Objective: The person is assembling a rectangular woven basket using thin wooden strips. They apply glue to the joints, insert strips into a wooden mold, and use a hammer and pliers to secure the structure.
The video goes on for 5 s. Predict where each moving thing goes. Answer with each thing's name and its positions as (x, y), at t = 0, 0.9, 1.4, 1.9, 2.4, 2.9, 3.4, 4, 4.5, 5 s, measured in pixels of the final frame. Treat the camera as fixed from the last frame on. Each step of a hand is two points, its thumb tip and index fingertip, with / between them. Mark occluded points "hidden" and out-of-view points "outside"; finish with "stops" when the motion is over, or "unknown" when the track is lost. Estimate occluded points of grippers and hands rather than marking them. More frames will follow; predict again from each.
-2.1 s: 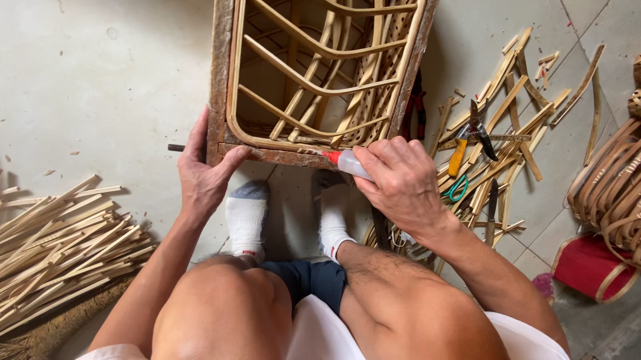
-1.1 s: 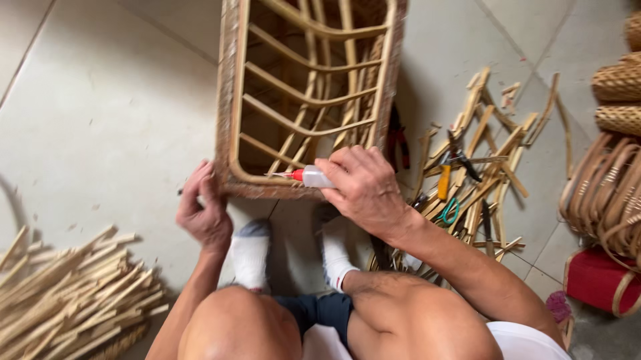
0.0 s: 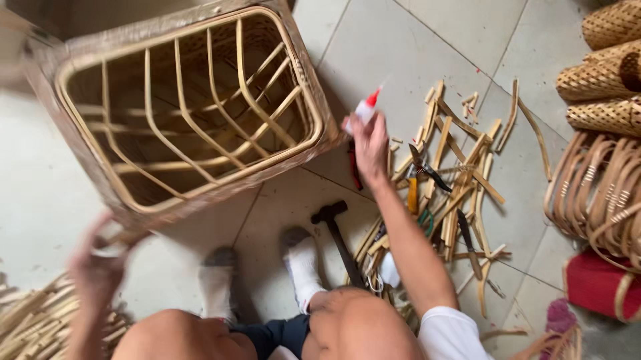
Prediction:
wooden mold with woven basket: (190, 112) (140, 170) (157, 168) (161, 170) (163, 170) (159, 173) (147, 176) (145, 175) (148, 167) (144, 158)
glue bottle with red nozzle: (363, 112) (296, 176) (266, 149) (259, 144) (264, 122) (259, 178) (262, 177) (253, 237) (225, 233) (209, 229)
left hand: (140, 235)/(107, 212) (98, 234)/(37, 225) (110, 228)/(52, 223) (116, 228)/(61, 223) (114, 227)/(63, 223) (114, 226)/(60, 223) (101, 229)/(47, 226) (168, 233)/(125, 215) (163, 234)/(126, 214) (159, 234)/(128, 214)
right hand: (355, 117)/(358, 113) (302, 188)/(295, 165) (281, 141)/(264, 137) (271, 134)/(260, 131) (281, 109)/(268, 109) (269, 168)/(255, 166) (272, 176)/(263, 164) (250, 246)/(252, 232) (222, 243)/(223, 227) (207, 238)/(205, 221)

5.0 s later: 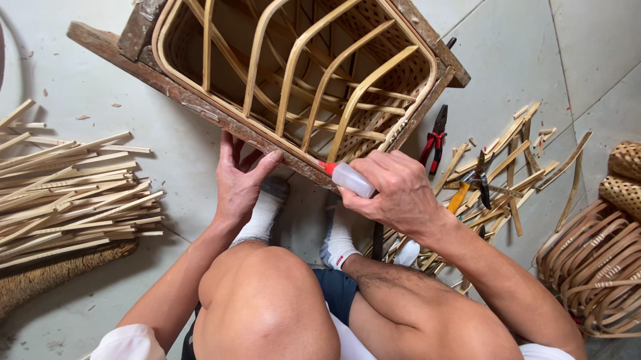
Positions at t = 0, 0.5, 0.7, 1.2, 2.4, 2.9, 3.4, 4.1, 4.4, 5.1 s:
wooden mold with woven basket: (295, 65) (297, 57) (300, 58) (303, 56) (290, 62) (324, 67) (285, 62) (322, 47) (309, 32) (320, 36)
glue bottle with red nozzle: (349, 178) (336, 172) (325, 163) (314, 163) (537, 89) (523, 66) (514, 79) stops
dark hammer: (379, 238) (379, 238) (379, 238) (379, 238) (379, 238) (379, 238) (379, 238) (516, 149) outside outside
left hand: (278, 155)/(241, 115) (281, 156)/(241, 116) (282, 156)/(239, 114) (285, 157)/(246, 115) (123, 23)/(124, 60) (171, 51)/(131, 10) outside outside outside outside
right hand: (344, 186)/(353, 169) (336, 178)/(341, 165) (325, 172)/(334, 156) (316, 170)/(326, 161) (523, 89)/(533, 89) (511, 66)/(520, 66) (455, 140)/(455, 145) (491, 141)/(478, 131) outside outside

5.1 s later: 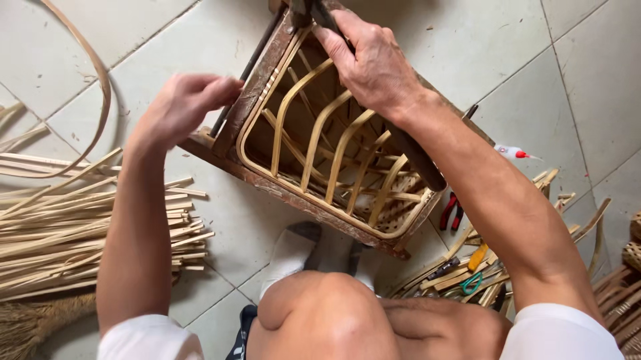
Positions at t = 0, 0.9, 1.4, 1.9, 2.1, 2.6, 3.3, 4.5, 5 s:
wooden mold with woven basket: (335, 130) (338, 124) (343, 136) (312, 115) (334, 133) (320, 151) (301, 145) (320, 149) (337, 133)
dark hammer: (356, 65) (323, 137) (425, 268) (404, 264) stops
red and black pliers: (453, 208) (453, 208) (453, 208) (453, 208) (456, 198) (418, 208) (245, 165) (272, 176) (518, 163)
left hand: (226, 79)/(232, 78) (233, 145)/(206, 120) (220, 131)/(210, 123) (200, 140)/(200, 130) (216, 148)/(204, 134) (226, 149)/(214, 136) (228, 151)/(211, 133) (229, 152)/(215, 138) (225, 154)/(210, 134)
right hand: (322, 33)/(317, 25) (310, 133)/(298, 100) (415, 272)/(430, 259) (438, 225)/(458, 222) (437, 212)/(459, 209) (419, 239)/(410, 224) (267, 205)/(277, 194) (305, 216)/(300, 202) (498, 207)/(483, 201)

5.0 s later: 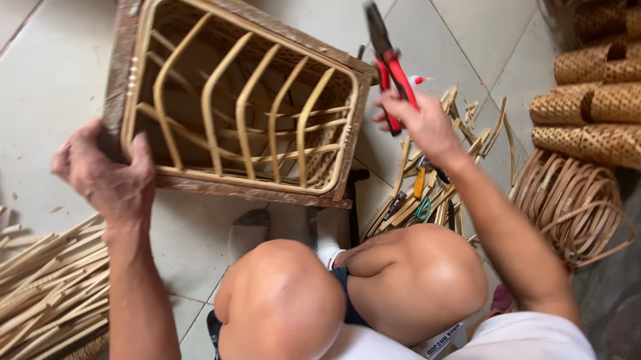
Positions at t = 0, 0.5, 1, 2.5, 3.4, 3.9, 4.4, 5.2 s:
wooden mold with woven basket: (240, 98) (231, 107) (238, 113) (240, 118) (244, 112) (242, 111) (244, 118) (221, 123)
glue bottle with red nozzle: (414, 81) (414, 81) (414, 81) (345, 59) (326, 43) (310, 39) (374, 46) (445, 117)
red and black pliers: (387, 62) (389, 178) (385, 184) stops
left hand: (134, 153)/(108, 135) (124, 149)/(99, 139) (120, 149)/(94, 133) (127, 156)/(108, 129) (134, 153)/(111, 127) (137, 146)/(111, 121) (137, 156)/(115, 134) (202, 194)/(174, 193)
right hand: (389, 105)/(380, 109) (382, 191)/(388, 197) (378, 169)/(392, 151) (340, 81)/(345, 51) (327, 69)/(329, 42) (312, 67)/(314, 42) (361, 75)/(372, 53) (380, 132)/(387, 126)

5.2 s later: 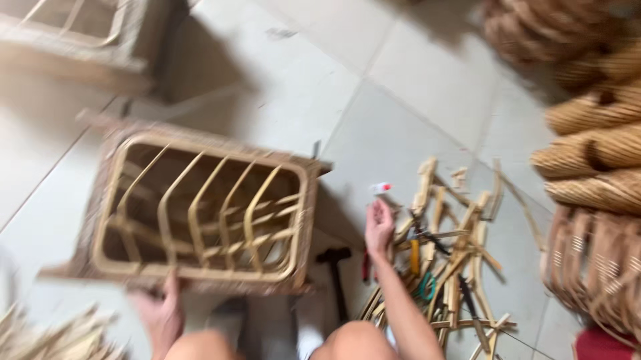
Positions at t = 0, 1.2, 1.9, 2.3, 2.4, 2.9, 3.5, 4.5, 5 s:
wooden mold with woven basket: (200, 208) (96, 170) (83, 176) (77, 148) (70, 148) (12, 142) (60, 104) hidden hidden
taped wooden mold with woven basket: hidden (438, 82) (438, 82) (438, 82) (438, 82) (438, 82) (438, 82) (438, 82) (419, 88)
left hand: (172, 274)/(151, 274) (39, 238)/(51, 238) (132, 244)/(51, 263) (122, 221)/(45, 236) (117, 220)/(42, 235) (40, 218)/(6, 224) outside unknown
right hand: (369, 204)/(379, 197) (218, 133)/(217, 125) (191, 170)/(212, 131) (249, 199)/(252, 180) (257, 216)/(256, 203) (283, 240)/(279, 233) (282, 240)/(278, 229) (377, 146)/(387, 134) (346, 45)/(365, 48)

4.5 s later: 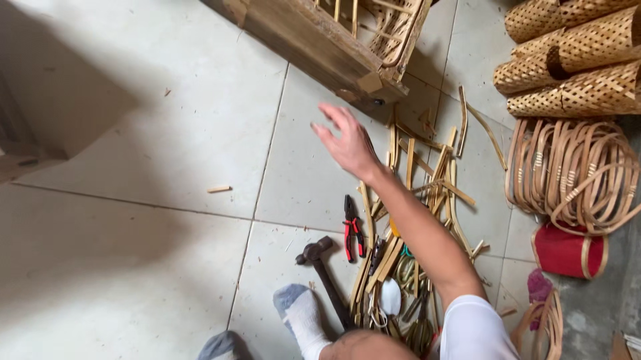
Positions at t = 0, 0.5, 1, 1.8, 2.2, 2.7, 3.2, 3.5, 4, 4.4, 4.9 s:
dark hammer: (327, 280) (327, 280) (327, 280) (327, 280) (327, 280) (360, 287) (366, 274) (355, 237) (334, 163) (311, 115) (274, 140)
taped wooden mold with woven basket: (340, 35) (333, 31) (282, 81) (287, 232) (278, 246) (286, 270) (279, 265) (278, 262) (240, 203) (225, 195) (235, 213)
right hand: (312, 126)/(318, 103) outside (229, 147)/(249, 151) (310, 251)/(309, 233) (322, 262)/(334, 246) (342, 269)/(343, 267) (344, 243)/(335, 232) (335, 210)/(327, 207) (314, 134)/(312, 137) (289, 87)/(280, 89) (239, 103)/(232, 99)

